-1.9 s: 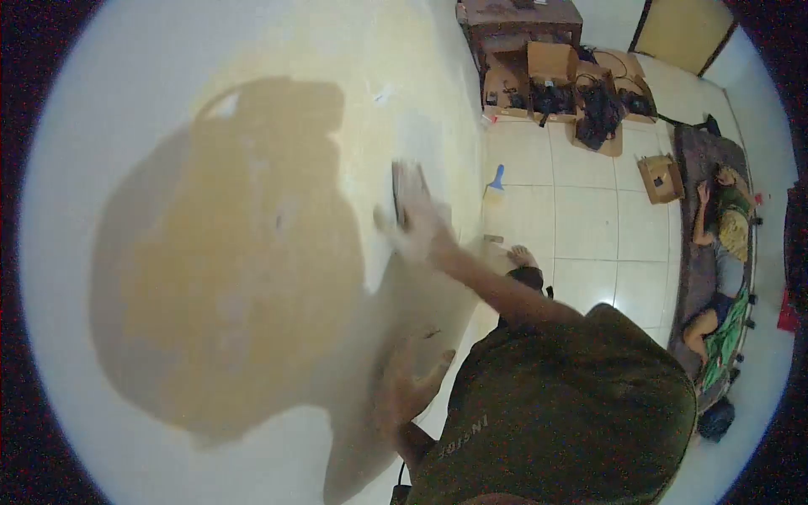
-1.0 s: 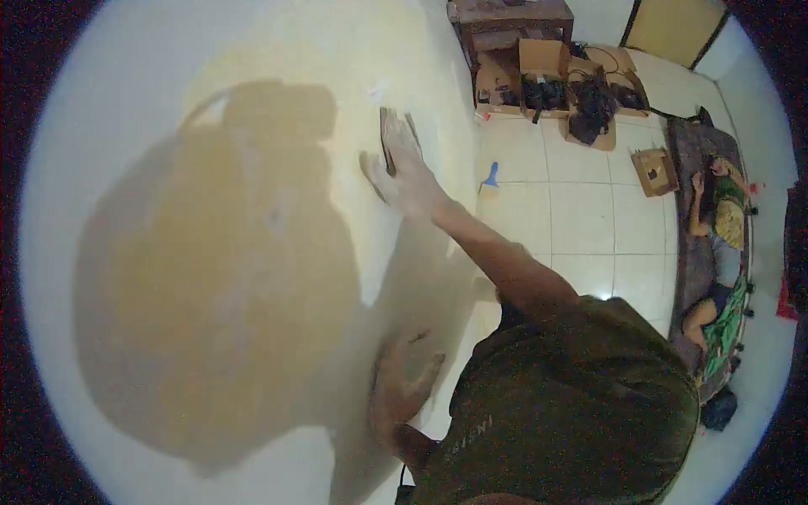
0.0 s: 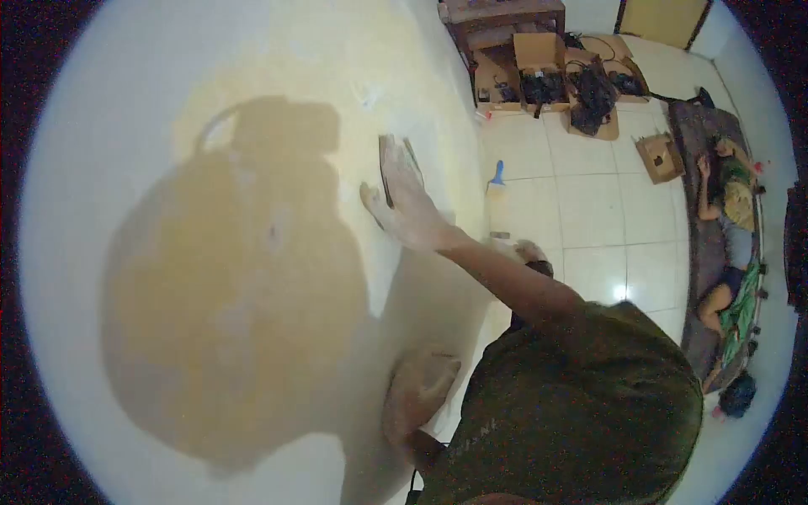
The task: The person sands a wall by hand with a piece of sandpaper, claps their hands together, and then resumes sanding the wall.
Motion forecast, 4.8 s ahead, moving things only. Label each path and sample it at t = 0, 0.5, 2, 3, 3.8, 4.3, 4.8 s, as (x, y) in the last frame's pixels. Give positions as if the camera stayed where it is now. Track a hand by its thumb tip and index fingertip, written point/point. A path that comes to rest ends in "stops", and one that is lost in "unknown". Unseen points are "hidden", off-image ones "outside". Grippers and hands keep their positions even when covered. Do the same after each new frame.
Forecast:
piece of sandpaper: (388, 169) (397, 213) (371, 229) (408, 212) (425, 147) (403, 155) (413, 167)
left hand: (455, 370)/(445, 348) (451, 358)/(439, 345) (400, 367)/(384, 342) (454, 359)/(426, 327) (454, 364)/(430, 325) (448, 353)/(424, 312) (435, 373)/(405, 325)
right hand: (362, 190)/(390, 145) (377, 231)/(402, 189) (359, 253)/(367, 205) (393, 218)/(406, 171) (398, 181)/(411, 141) (382, 161)/(400, 139) (403, 196)/(396, 162)

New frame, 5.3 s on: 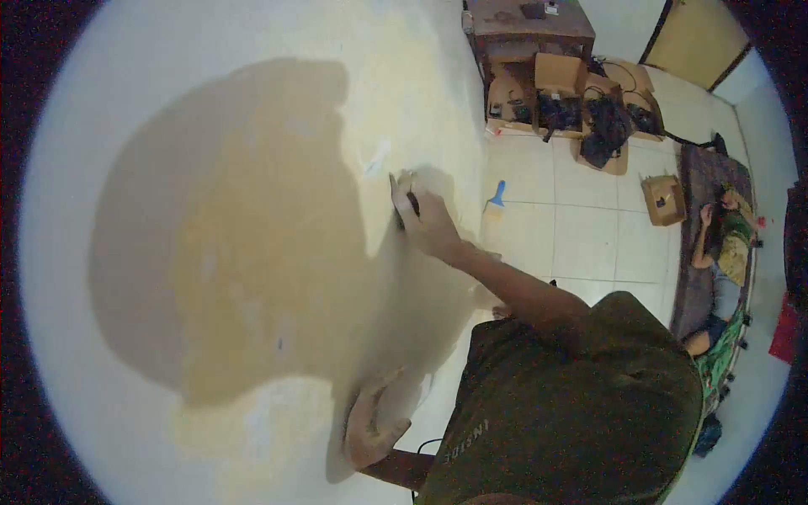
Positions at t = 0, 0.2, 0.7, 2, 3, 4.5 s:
piece of sandpaper: (404, 202) (401, 236) (378, 238) (380, 280) (394, 309) (387, 276)
left hand: (411, 422)/(391, 375) (414, 421)/(391, 371) (413, 423)/(399, 381) (418, 433)/(411, 410) (415, 431)/(408, 408) (420, 427)/(413, 403)
right hand: (397, 200)/(400, 199) (393, 227)/(394, 225) (378, 240)/(377, 231) (378, 255)/(385, 249) (394, 315)/(398, 300) (382, 278)/(389, 284)

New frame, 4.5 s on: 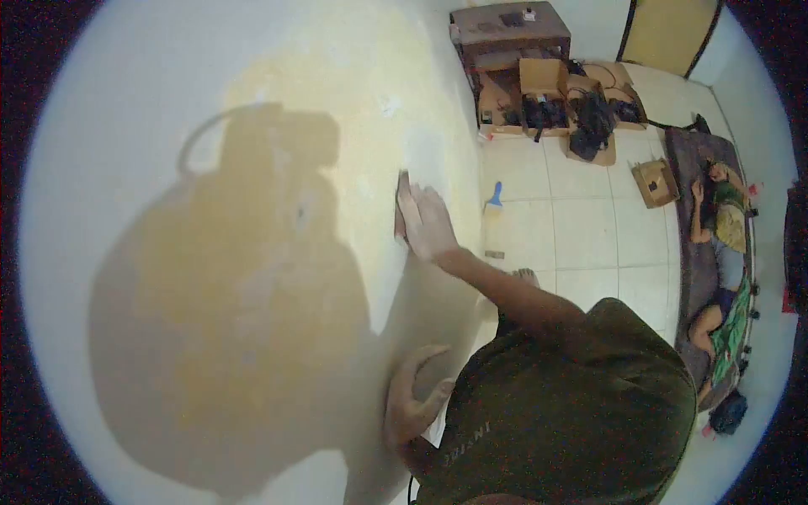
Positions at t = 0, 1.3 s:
piece of sandpaper: (400, 207) (391, 155)
left hand: (453, 381)/(440, 351) (318, 493)/(317, 475)
right hand: (396, 203)/(402, 221) (391, 168)/(390, 156)

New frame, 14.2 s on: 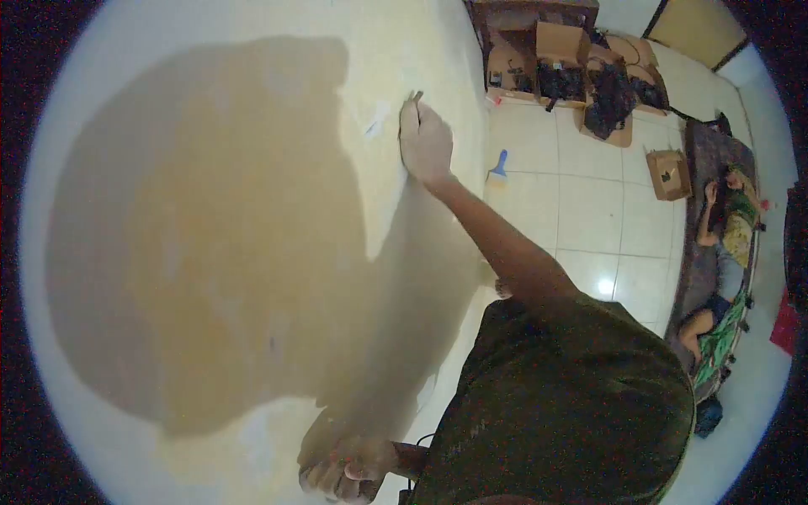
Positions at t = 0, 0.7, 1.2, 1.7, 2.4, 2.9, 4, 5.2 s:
piece of sandpaper: (412, 116) (381, 130) (367, 253) (382, 205) (367, 303) (360, 231) (393, 260) (369, 312)
right hand: (408, 106)/(402, 141) (375, 128)/(373, 152) (363, 217)/(377, 224) (376, 196)/(375, 222) (365, 285)/(372, 296) (354, 254)/(359, 238) (390, 246)/(406, 258) (362, 297)/(389, 311)

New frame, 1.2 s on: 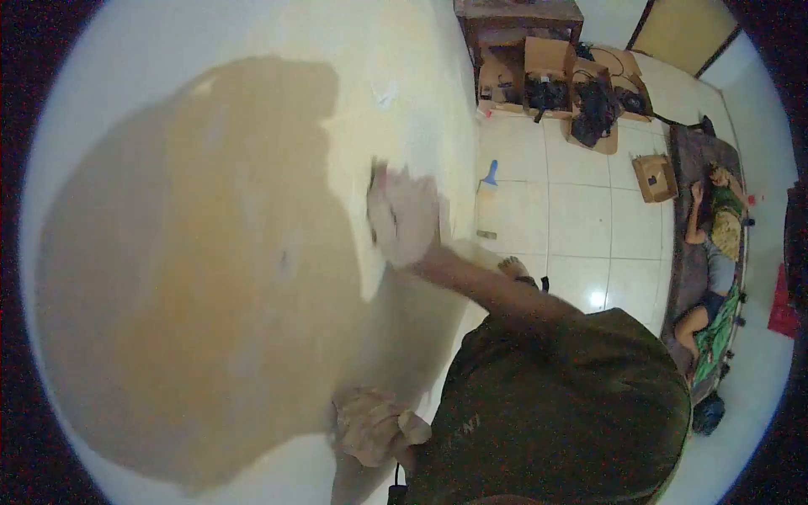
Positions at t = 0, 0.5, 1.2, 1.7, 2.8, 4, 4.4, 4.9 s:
piece of sandpaper: (376, 199) (389, 165) (373, 252) (371, 179) (395, 228) (375, 257) (395, 233) (393, 169)
left hand: (360, 452)/(354, 453) (377, 428)/(368, 432) (397, 422)/(386, 424) (400, 422)/(389, 424) (399, 416)/(386, 416) (410, 420)/(396, 418) (413, 423)/(397, 421) (419, 417)/(394, 408)
right hand: (376, 160)/(384, 180) (385, 155)/(381, 184) (373, 228)/(376, 250) (365, 198)/(368, 191) (393, 213)/(407, 228) (370, 239)/(394, 257) (389, 218)/(403, 228) (391, 153)/(398, 174)

